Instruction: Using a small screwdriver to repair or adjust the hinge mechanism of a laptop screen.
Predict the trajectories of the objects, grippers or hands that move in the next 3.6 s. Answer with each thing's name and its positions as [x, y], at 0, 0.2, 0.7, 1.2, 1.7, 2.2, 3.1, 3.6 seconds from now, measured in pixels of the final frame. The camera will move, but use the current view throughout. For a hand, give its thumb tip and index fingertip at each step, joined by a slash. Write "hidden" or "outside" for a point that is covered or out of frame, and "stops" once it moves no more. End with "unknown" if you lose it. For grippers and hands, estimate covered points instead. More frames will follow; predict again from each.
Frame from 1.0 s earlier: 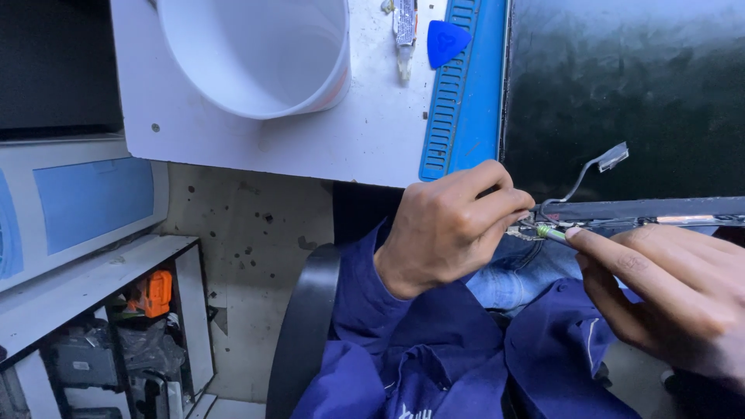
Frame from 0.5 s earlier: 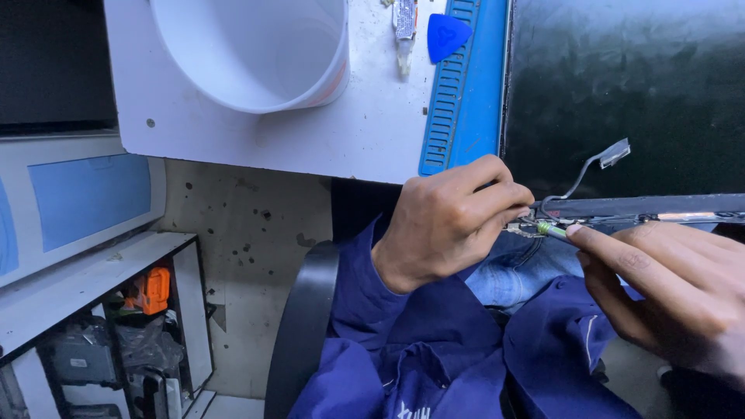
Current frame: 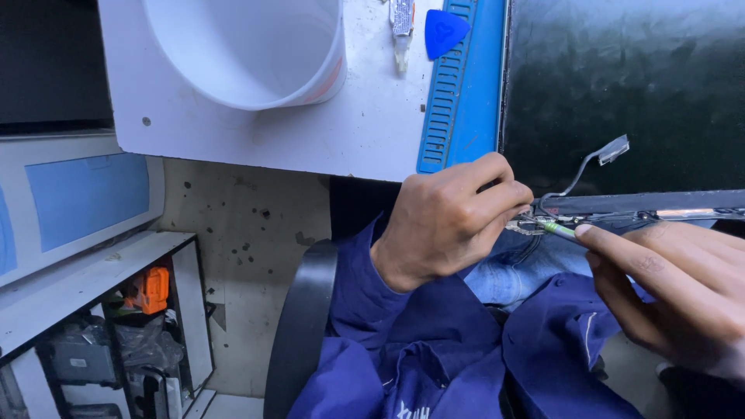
small green screwdriver: [562, 232] [559, 229] [557, 224] [558, 221] [538, 218] [540, 221] stops
left hand: [522, 195]/[522, 204] [522, 197]/[522, 202] [519, 194]/[519, 200] [515, 191]/[512, 195] [514, 188]/[511, 195] [509, 183]/[507, 193] [503, 187]/[510, 198] [504, 189]/[511, 200]
right hand: [597, 251]/[578, 228] [593, 246]/[572, 228] [589, 238]/[569, 223] [585, 235]/[575, 214] [556, 245]/[550, 208] [565, 238]/[563, 220] [552, 250]/[583, 232] [578, 237]/[565, 235]

